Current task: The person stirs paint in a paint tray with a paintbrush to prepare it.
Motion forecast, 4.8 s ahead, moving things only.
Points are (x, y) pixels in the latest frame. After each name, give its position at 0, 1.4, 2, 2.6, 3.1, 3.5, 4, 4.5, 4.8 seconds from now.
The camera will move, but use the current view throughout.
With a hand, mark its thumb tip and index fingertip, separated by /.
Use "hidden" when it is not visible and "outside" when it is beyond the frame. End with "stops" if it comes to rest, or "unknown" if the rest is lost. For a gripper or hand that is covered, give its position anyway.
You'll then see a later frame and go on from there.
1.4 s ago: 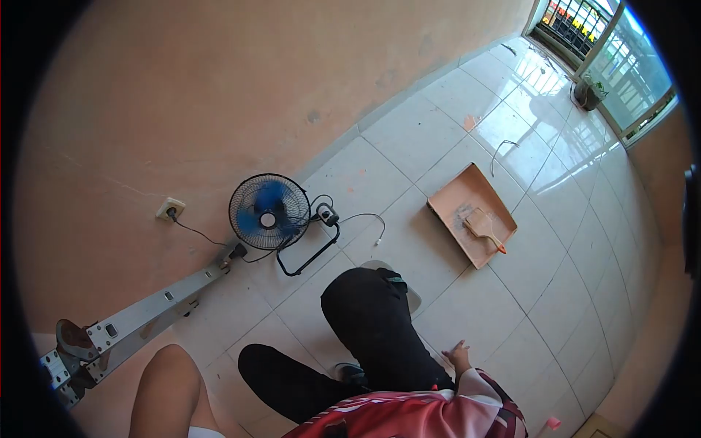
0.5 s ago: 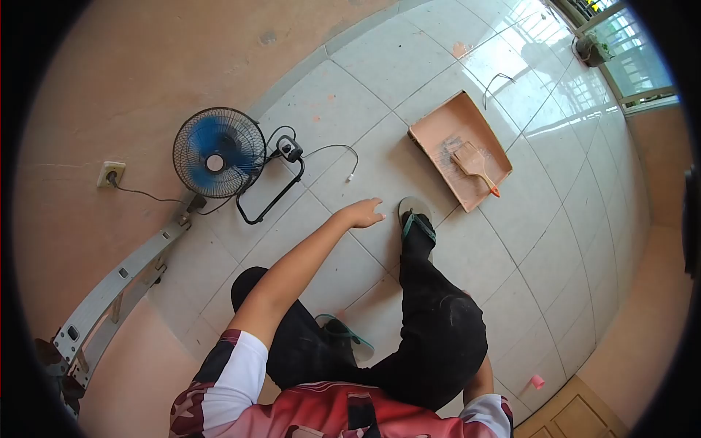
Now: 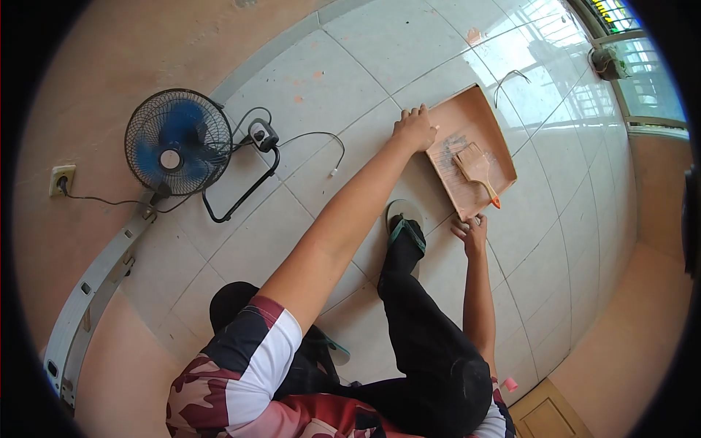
peach paint tray: (467, 151) (340, 214) (310, 241) (322, 238) stops
paintbrush with orange-tipped handle: (475, 169) (475, 169) (475, 169) (354, 227) (320, 234) (290, 246) (284, 245) (290, 248) (292, 239)
left hand: (433, 131)/(419, 107) (296, 257)/(292, 262) (255, 273)/(248, 275) (184, 228)/(182, 221) (192, 235)/(196, 227) (190, 242)/(196, 236) (184, 244)/(188, 239) (176, 247)/(181, 240) (174, 249)/(181, 242)
right hand: (468, 216)/(472, 213) (417, 226)/(417, 221) (378, 261)/(379, 256) (361, 248)/(355, 235) (297, 255)/(291, 244) (262, 267)/(260, 258) (259, 269)/(258, 258) (263, 269)/(257, 260) (264, 261)/(257, 252)

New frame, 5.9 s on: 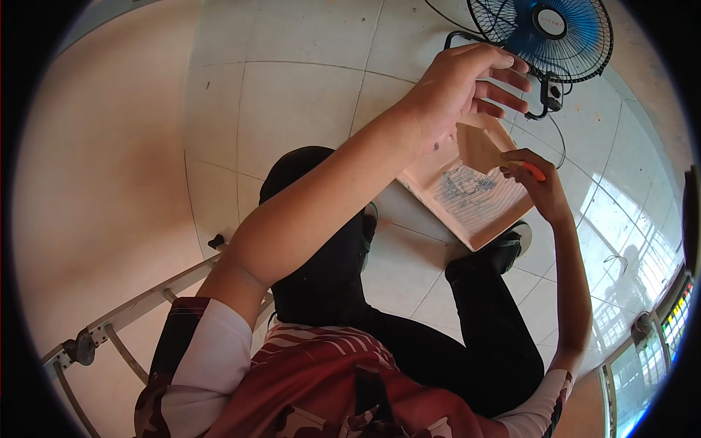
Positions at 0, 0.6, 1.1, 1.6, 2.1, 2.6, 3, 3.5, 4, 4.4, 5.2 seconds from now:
paintbrush with orange-tipped handle: (490, 154) (487, 163) (440, 168) (493, 132) (472, 150) (481, 149) (517, 183) (524, 207) (495, 193) (468, 183) (494, 171)
left hand: (506, 58)/(524, 76) (494, 58)/(508, 73) (494, 66)/(508, 76) (491, 64)/(505, 76) (491, 65)/(505, 76) (496, 67)/(509, 79) (504, 74)/(515, 86) (505, 74)/(515, 84) (506, 75)/(516, 86) (510, 78)/(520, 89) (524, 92)/(526, 97)
right hand: (513, 168)/(505, 157) (508, 179)/(503, 162) (451, 201)/(444, 192) (519, 135)/(511, 130) (492, 167)/(488, 160) (502, 170)/(500, 158) (529, 186)/(531, 174) (544, 208)/(551, 208) (508, 200)/(510, 195) (498, 188)/(493, 186) (524, 179)/(517, 177)

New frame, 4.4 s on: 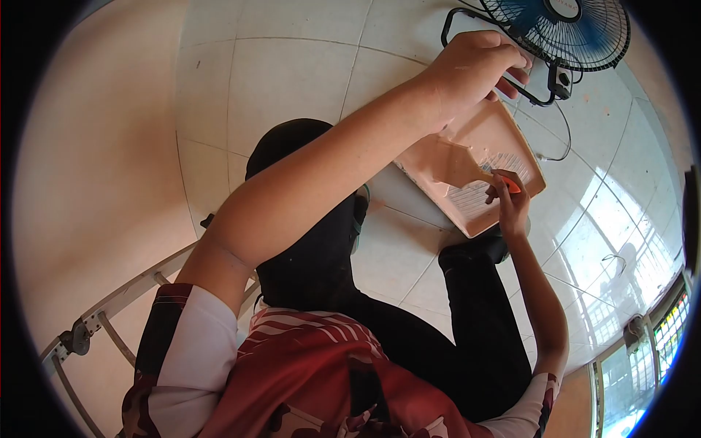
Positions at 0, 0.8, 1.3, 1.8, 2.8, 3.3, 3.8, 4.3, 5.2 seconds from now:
paintbrush with orange-tipped handle: (466, 168) (496, 157) (528, 195) (510, 169) (536, 204) (481, 214) (535, 194) (510, 186) (488, 186)
left hand: (517, 56)/(528, 70) (532, 73)/(534, 80) (536, 78)/(538, 85) (533, 81)/(532, 87) (543, 92)/(541, 97) (548, 99)/(547, 104) (557, 96)/(550, 107) (556, 95)/(548, 106) (535, 83)/(531, 92)
right hand: (498, 176)/(492, 173) (526, 169)/(518, 166) (561, 208)/(552, 204) (539, 191)/(532, 186) (552, 215)/(552, 213) (479, 246)/(484, 245) (536, 211)/(536, 210) (526, 205)/(528, 206) (487, 200)/(491, 192)

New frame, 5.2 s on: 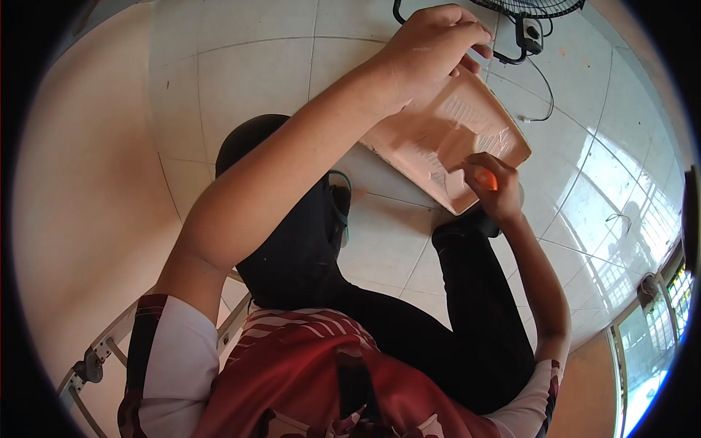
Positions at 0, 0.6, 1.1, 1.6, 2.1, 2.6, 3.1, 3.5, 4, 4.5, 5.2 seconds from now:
paintbrush with orange-tipped handle: (464, 155) (447, 134) (465, 179) (467, 179) (472, 204) (451, 184) (448, 191) (445, 174) (430, 177) (416, 156) (437, 162)
left hand: (486, 29)/(486, 42) (479, 28)/(481, 41) (480, 27)/(478, 42) (469, 23)/(469, 39) (464, 27)/(468, 38) (485, 29)/(481, 45) (496, 37)/(486, 58) (491, 34)/(479, 57) (481, 47)/(479, 48) (473, 38)/(472, 37) (499, 55)/(492, 53)
right hand: (466, 171)/(470, 161) (454, 160)/(458, 143) (457, 197)/(468, 189) (472, 192)/(475, 184) (471, 220)/(477, 217) (461, 207)/(464, 191) (449, 209)/(453, 197) (452, 192)/(456, 179) (431, 198)/(432, 184) (424, 183)/(422, 160) (438, 183)/(444, 165)

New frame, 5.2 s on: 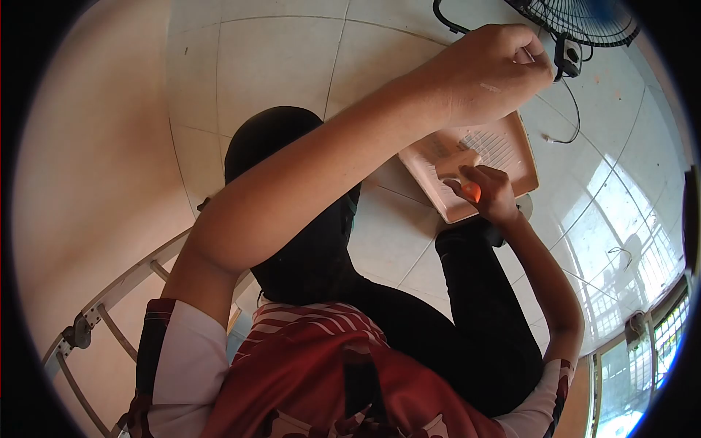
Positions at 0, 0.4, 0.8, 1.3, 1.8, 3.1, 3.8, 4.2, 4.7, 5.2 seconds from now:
peach paint tray: (466, 151) (466, 151) (466, 151) (466, 151) (466, 151) (466, 151) (466, 151) (466, 151) (441, 145) (439, 143)
paintbrush with orange-tipped handle: (456, 170) (454, 142) (486, 166) (492, 139) (518, 193) (506, 128) (451, 186) (436, 178) (405, 156) (401, 165)
left hand: (546, 80)/(536, 74) (533, 64)/(523, 60) (546, 88)/(537, 82) (555, 85)/(542, 78) (586, 149)/(571, 135) (554, 79)/(537, 74) (553, 83)/(539, 75) (530, 62)/(523, 60) (529, 59)/(522, 58) (525, 52)/(520, 55)
right hand: (453, 191)/(463, 174) (456, 170)/(462, 144) (481, 178)/(495, 169) (484, 155)/(496, 134) (520, 207)/(527, 201) (508, 143)/(513, 129) (443, 218)/(446, 200) (435, 211)/(430, 189) (414, 189)/(396, 161) (409, 188)/(396, 165)

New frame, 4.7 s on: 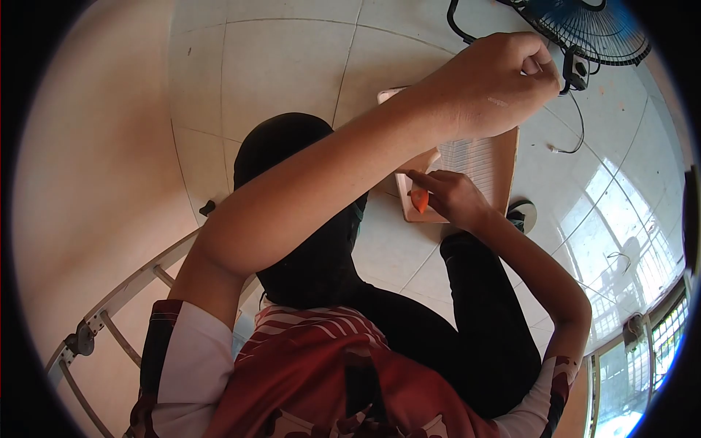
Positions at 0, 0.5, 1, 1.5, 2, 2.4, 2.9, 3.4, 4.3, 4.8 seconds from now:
paintbrush with orange-tipped handle: (418, 166) (417, 176) (423, 194) (432, 173) (430, 185) (427, 195) (417, 208) (416, 212) (449, 153) (441, 198)
right hand: (427, 199)/(410, 171) (423, 199)/(412, 176) (423, 193)/(432, 190) (430, 173)/(431, 166) (443, 193)/(443, 182) (436, 207)/(438, 199) (432, 224)/(424, 211) (428, 226)/(421, 212) (456, 173)/(453, 155) (454, 216)/(451, 204)

